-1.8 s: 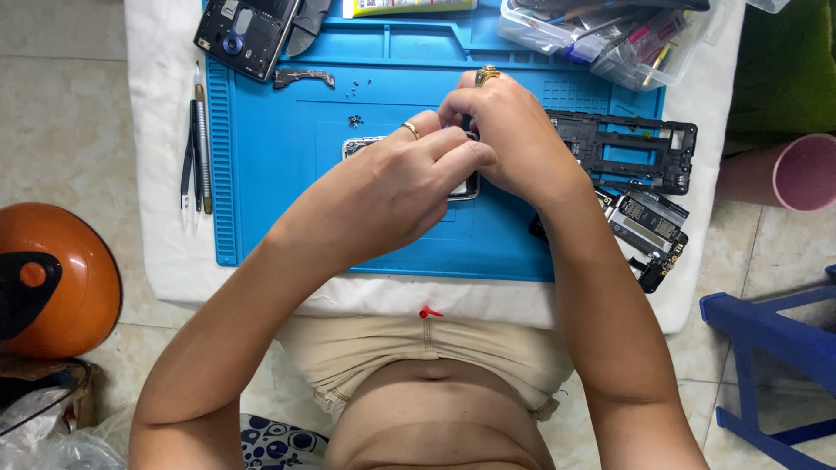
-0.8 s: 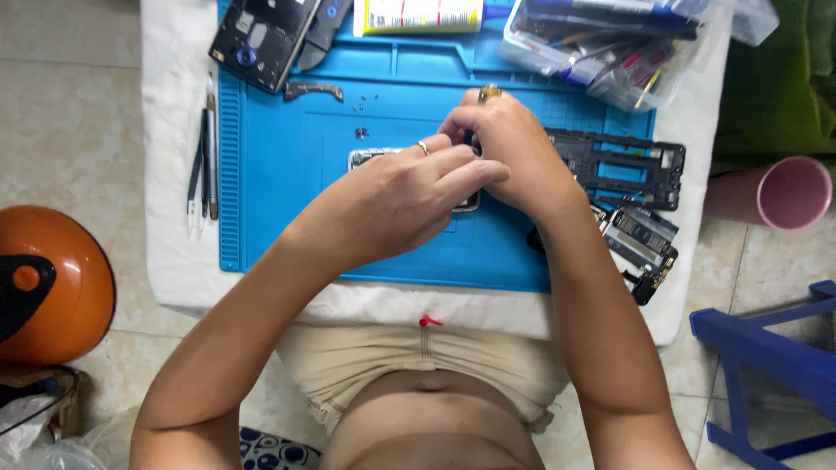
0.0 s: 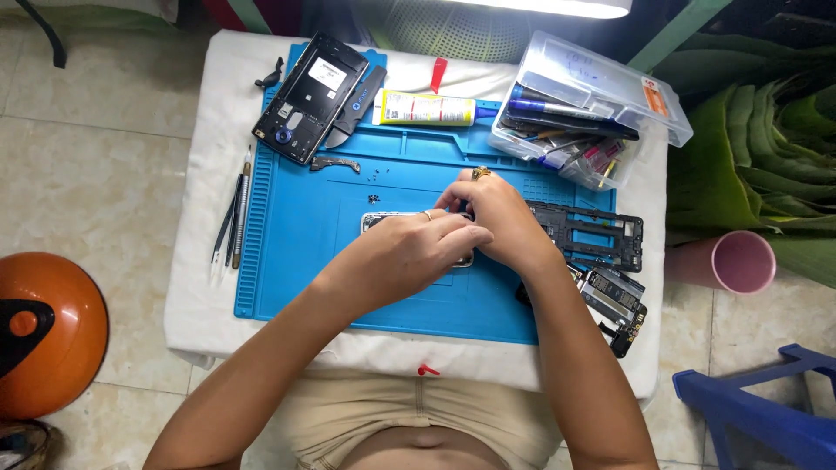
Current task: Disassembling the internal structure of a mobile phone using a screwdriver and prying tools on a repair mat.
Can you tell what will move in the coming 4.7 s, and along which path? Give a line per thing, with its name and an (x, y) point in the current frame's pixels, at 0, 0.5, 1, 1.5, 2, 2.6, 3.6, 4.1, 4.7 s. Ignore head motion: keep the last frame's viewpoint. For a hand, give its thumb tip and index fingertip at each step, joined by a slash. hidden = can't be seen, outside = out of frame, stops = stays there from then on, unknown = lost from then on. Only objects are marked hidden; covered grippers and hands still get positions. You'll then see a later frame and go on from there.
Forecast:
small precision screwdriver: hidden hidden hidden hidden hidden (332, 175) (329, 195) (351, 202) (357, 206)
small curved black phone bracket: (336, 163) (336, 163) (336, 163) hidden hidden (336, 210) (337, 242) (337, 255) (337, 255)
left hand: (457, 246)/(479, 239) (454, 251)/(485, 247) (454, 251)/(478, 246) (378, 162)/(391, 145) (355, 172)/(344, 169) (367, 180)/(365, 179) (346, 213)/(352, 206) (384, 216)/(383, 213) (388, 217)/(396, 215)
right hand: (444, 221)/(441, 215) (444, 220)/(440, 214) (445, 223)/(444, 214) (430, 215)/(433, 206) (408, 276)/(396, 213) (391, 243)/(385, 217) (399, 286)/(395, 209) (398, 259)/(426, 217) (413, 214)/(416, 231)

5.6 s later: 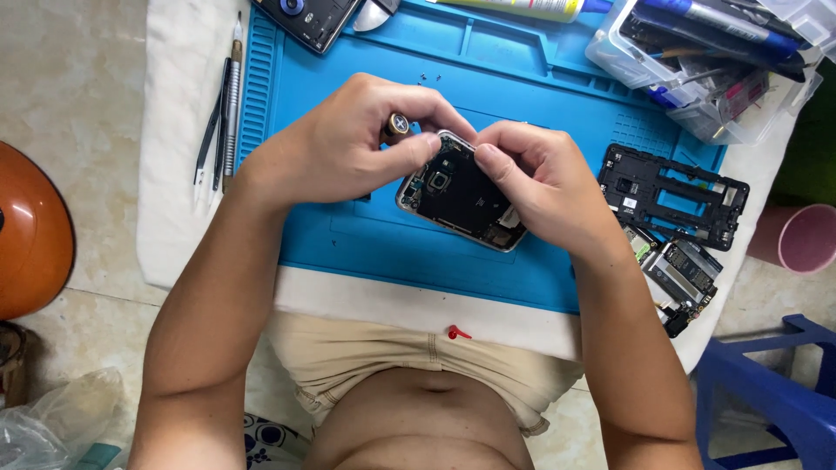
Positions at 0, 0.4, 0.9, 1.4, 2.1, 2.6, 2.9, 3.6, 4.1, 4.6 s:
opened silver-framed phone: (466, 193) (467, 195) (475, 194) (475, 197) (471, 186) (470, 193) (473, 197) (471, 198) (493, 212) (477, 208)
small precision screwdriver: (396, 128) (400, 134) (400, 122) (400, 115) (393, 102) (410, 120) (416, 122) (400, 113) (401, 131) (403, 129)
left hand: (439, 138)/(471, 144) (413, 150)/(471, 140) (450, 145)/(446, 126) (447, 148)/(439, 137) (451, 137)/(453, 95) (458, 147)/(455, 144) (461, 154)/(454, 151) (450, 136)/(452, 142) (464, 147)/(473, 153) (465, 153)/(452, 139)
right hand: (475, 148)/(474, 177) (478, 153)/(476, 173) (485, 146)/(481, 169) (476, 155)/(473, 177) (480, 149)/(472, 162) (473, 155)/(472, 171) (473, 160)/(479, 178) (473, 157)/(468, 165) (485, 152)/(477, 173) (484, 141)/(470, 145)

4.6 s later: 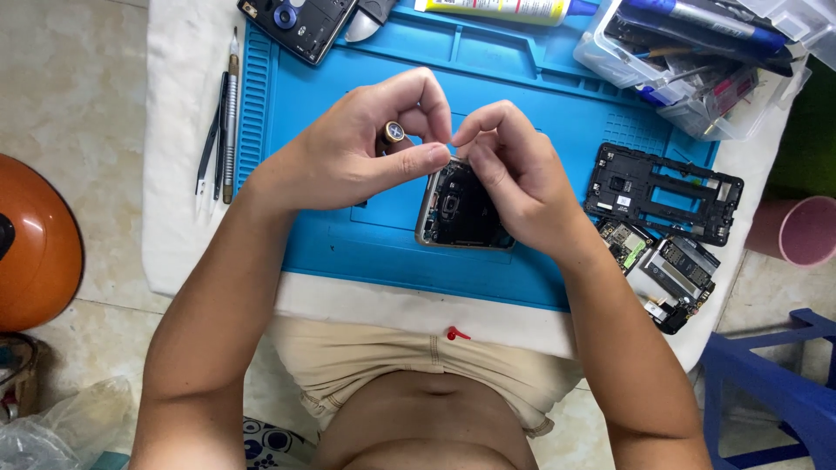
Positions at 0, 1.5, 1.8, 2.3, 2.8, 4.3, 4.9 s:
opened silver-framed phone: (468, 209) (476, 204) (477, 205) (475, 206) (476, 205) (481, 207) (487, 223)
small precision screwdriver: (392, 134) hidden hidden hidden hidden hidden (386, 199)
small curved black phone bracket: (361, 204) (393, 203) (417, 203) (418, 201) (419, 200) hidden hidden
left hand: (452, 156)/(440, 143) (396, 239)/(393, 171) (418, 240)/(416, 175) (421, 235)/(420, 171) (421, 234)/(416, 182) (415, 227)/(416, 170) (418, 213)/(424, 198)
right hand: (472, 143)/(459, 147) (455, 167)/(454, 166) (454, 165)/(455, 168) (453, 165)/(453, 167) (438, 175)/(438, 168) (431, 251)/(429, 152) (440, 186)/(444, 168)

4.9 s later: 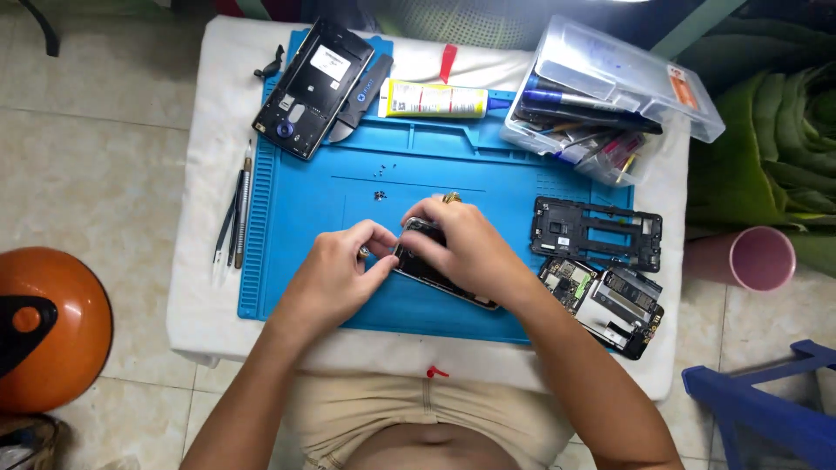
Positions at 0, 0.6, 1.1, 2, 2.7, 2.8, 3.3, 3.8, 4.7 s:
opened silver-framed phone: (447, 265) (438, 243) (437, 252) (437, 262) (437, 264) (438, 263) (438, 264) (440, 261) (451, 259)
small precision screwdriver: (363, 252) (358, 235) (363, 242) (355, 248) (358, 246) (359, 245) (359, 243) (364, 239) (266, 246)
left hand: (389, 261)/(394, 249) (396, 218)/(400, 214) (399, 226)/(407, 220) (386, 241)/(401, 239) (390, 237)/(405, 233) (391, 238)/(405, 234) (394, 238)/(406, 237) (400, 227)/(404, 232) (305, 223)/(326, 248)
right hand: (404, 238)/(407, 224) (436, 194)/(431, 192) (438, 185)/(431, 187) (409, 223)/(413, 199) (406, 227)/(412, 211) (406, 227)/(414, 211) (406, 226)/(415, 211) (421, 206)/(417, 203) (405, 226)/(402, 229)

